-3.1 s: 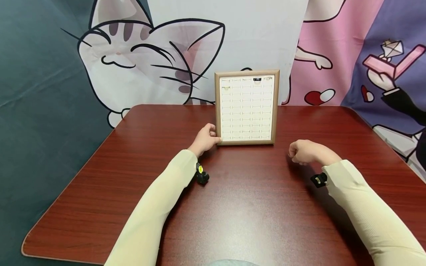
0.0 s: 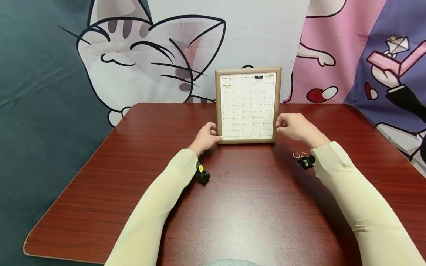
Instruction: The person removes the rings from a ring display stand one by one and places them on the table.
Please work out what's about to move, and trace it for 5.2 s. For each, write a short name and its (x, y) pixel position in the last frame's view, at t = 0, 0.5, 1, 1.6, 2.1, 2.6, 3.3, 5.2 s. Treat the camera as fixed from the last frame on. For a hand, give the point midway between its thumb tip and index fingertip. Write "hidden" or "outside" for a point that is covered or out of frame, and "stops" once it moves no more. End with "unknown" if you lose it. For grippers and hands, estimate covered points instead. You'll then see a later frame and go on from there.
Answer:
right hand: (279, 128) (274, 104) (267, 87) (264, 77) stops

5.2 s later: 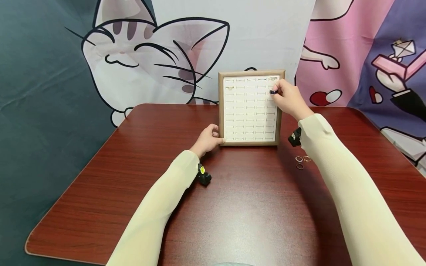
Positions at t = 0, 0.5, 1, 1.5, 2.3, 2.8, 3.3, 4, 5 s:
wide black ring: hidden (290, 113) (298, 125) (304, 141) (308, 158) (308, 161) (308, 162) stops

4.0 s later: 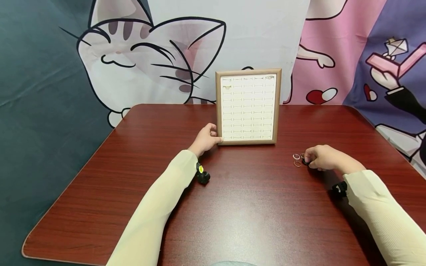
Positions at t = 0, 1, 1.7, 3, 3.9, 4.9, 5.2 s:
right hand: (310, 165) (306, 155) (299, 142) (281, 116) (274, 83) (272, 78) (272, 78)

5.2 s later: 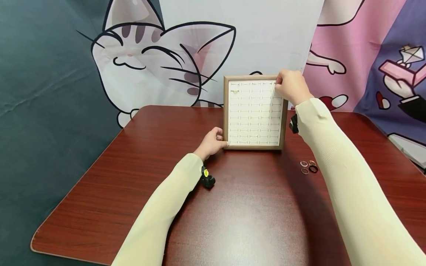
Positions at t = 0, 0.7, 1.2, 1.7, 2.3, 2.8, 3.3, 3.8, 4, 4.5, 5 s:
thin silver ring: hidden (276, 83) (277, 84) (278, 92) (286, 108) (296, 121) (300, 133) (301, 147) (300, 153) (302, 165) (304, 171)
right hand: (280, 83) (283, 84) (283, 86) (284, 94) (291, 109) (300, 123) (304, 134) (305, 148) (305, 155) (306, 167) (308, 173)

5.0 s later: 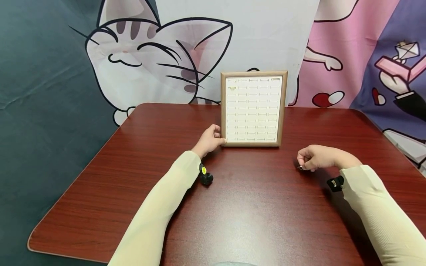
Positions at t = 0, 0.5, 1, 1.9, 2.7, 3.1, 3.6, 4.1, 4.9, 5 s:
right hand: (305, 169) (309, 175) (309, 178) (298, 150) (281, 129) (269, 122) (258, 116) (248, 109) (239, 95) (238, 93)

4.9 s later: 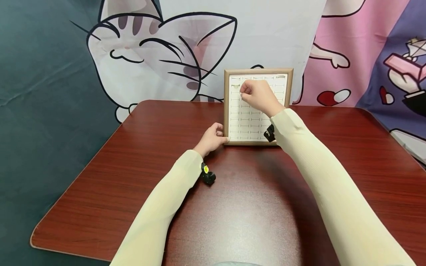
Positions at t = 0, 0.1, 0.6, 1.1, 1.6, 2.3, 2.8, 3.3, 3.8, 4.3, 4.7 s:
right hand: (243, 93) (242, 91) (238, 85) stops

